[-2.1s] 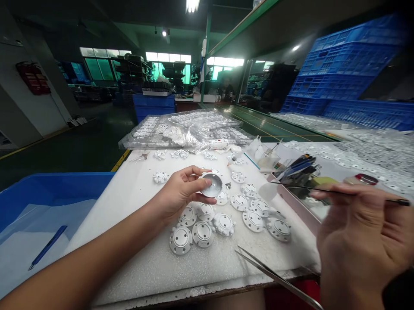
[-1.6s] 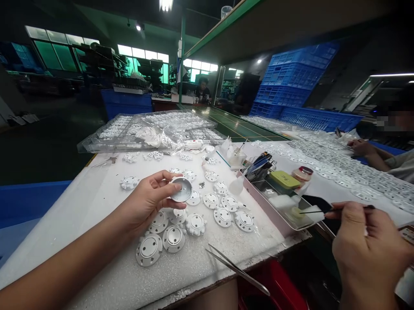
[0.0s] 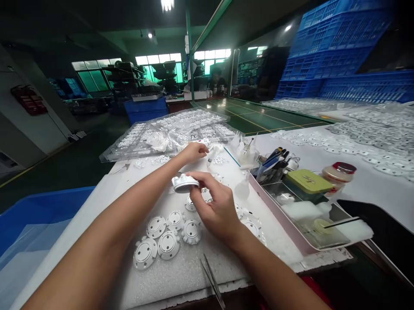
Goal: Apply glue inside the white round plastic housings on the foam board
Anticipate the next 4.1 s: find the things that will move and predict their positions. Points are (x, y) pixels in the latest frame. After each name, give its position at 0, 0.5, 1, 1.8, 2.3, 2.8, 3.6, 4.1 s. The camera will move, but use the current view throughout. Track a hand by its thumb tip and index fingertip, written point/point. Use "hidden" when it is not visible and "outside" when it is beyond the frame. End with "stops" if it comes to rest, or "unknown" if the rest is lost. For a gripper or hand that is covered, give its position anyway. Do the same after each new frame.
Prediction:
white round plastic housing: (185, 183) (191, 176) (193, 177) (176, 191) (175, 195) (176, 192) (183, 201) (184, 199)
translucent glue squeeze bottle: (242, 189) (242, 189) (242, 189) (242, 189) (242, 189) (242, 189) (242, 188) (233, 171)
left hand: (206, 155)/(208, 155) (216, 159)/(220, 158) unknown
right hand: (195, 186)/(188, 177) (198, 181)/(192, 173) (200, 180)/(194, 172) (185, 195)/(176, 188) (184, 196)/(183, 194) (186, 195)/(186, 195) (234, 189)/(246, 189) (226, 165)/(238, 155)

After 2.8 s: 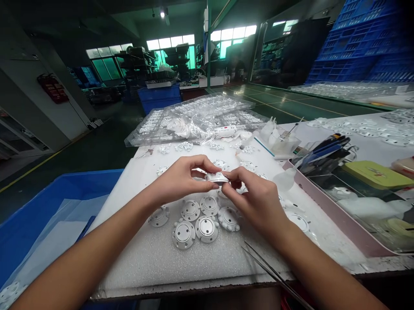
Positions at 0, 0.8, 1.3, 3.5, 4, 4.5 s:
white round plastic housing: (217, 178) (224, 188) stops
thin black applicator stick: outside outside outside hidden hidden (301, 178)
translucent glue squeeze bottle: (284, 180) (283, 180) (296, 157) (291, 189) stops
left hand: (220, 186)/(219, 175) (229, 193)/(220, 178) (223, 185)/(219, 177) stops
right hand: (228, 182)/(228, 183) (276, 181)/(289, 182) (292, 149)/(305, 138) unknown

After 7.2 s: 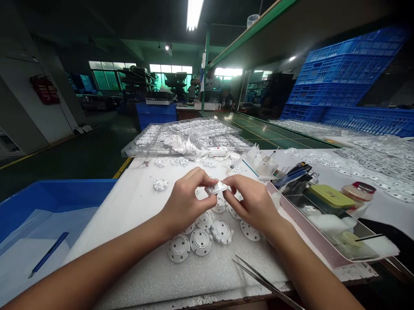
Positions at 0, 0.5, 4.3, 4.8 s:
white round plastic housing: (218, 188) (225, 196) (168, 175) (168, 175)
left hand: (214, 195)/(216, 190) (233, 207)/(228, 177) (175, 177)/(170, 172) (175, 177)/(171, 172)
right hand: (227, 190)/(224, 188) (235, 196)/(233, 188) unknown

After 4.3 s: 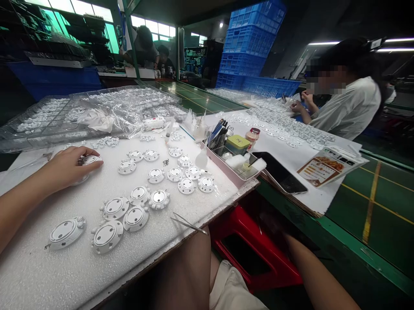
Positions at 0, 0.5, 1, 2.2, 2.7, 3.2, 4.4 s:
small white stick: hidden hidden hidden (300, 174) (293, 163) (292, 164) outside
black smartphone: (279, 172) (279, 172) (279, 172) (279, 172) (272, 162) (273, 164) (283, 171)

